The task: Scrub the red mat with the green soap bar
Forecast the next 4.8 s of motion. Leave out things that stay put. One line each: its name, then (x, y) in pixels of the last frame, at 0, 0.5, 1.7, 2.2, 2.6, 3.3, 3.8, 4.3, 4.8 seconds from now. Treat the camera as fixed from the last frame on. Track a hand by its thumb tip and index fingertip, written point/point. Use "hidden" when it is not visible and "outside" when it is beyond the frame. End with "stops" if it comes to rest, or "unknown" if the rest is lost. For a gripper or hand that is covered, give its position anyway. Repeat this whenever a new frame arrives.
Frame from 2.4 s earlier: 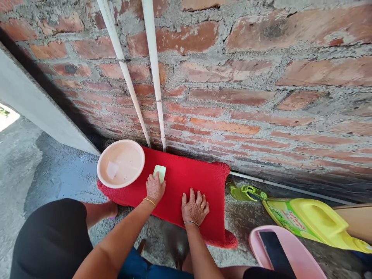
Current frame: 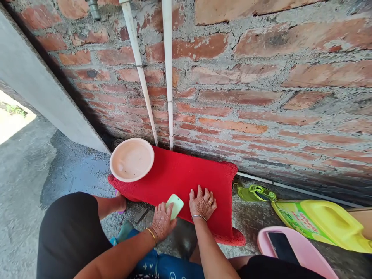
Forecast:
green soap bar: (174, 206) (167, 201) (181, 203) (180, 201) (158, 188) (177, 205) (172, 201) (171, 199) (165, 184)
left hand: (171, 215)/(169, 201) (166, 211)/(163, 199) (178, 210)/(174, 196) (177, 210)/(175, 196) (162, 196)/(157, 187) (173, 212)/(171, 199) (171, 210)/(169, 197) (170, 208)/(167, 196) (169, 194)/(165, 184)

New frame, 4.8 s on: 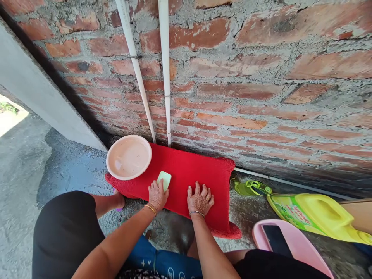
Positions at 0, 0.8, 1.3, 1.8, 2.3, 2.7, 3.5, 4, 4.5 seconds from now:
green soap bar: (163, 181) (175, 183) (183, 187) (180, 185) (169, 187) (172, 196) (160, 190) (169, 195) (184, 204)
left hand: (167, 191)/(163, 181) (176, 191)/(172, 180) (181, 195)/(178, 183) (180, 192)/(176, 180) (163, 196)/(168, 187) (163, 203)/(170, 193) (149, 197)/(151, 179) (154, 196)/(150, 177) (154, 196)/(150, 177)
right hand: (191, 187)/(196, 183) (191, 187)/(196, 183) (192, 188)/(196, 183) (191, 188)/(196, 183) (192, 188)/(196, 182) (179, 202)/(170, 183) (159, 200)/(166, 186) (167, 206)/(175, 190) (179, 212)/(189, 204)

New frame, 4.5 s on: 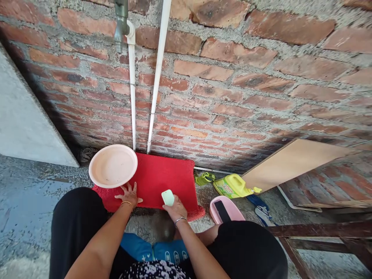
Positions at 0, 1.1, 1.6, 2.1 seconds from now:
green soap bar: (168, 198) (178, 196) stops
right hand: (165, 205)/(172, 197) (174, 201)/(181, 194) stops

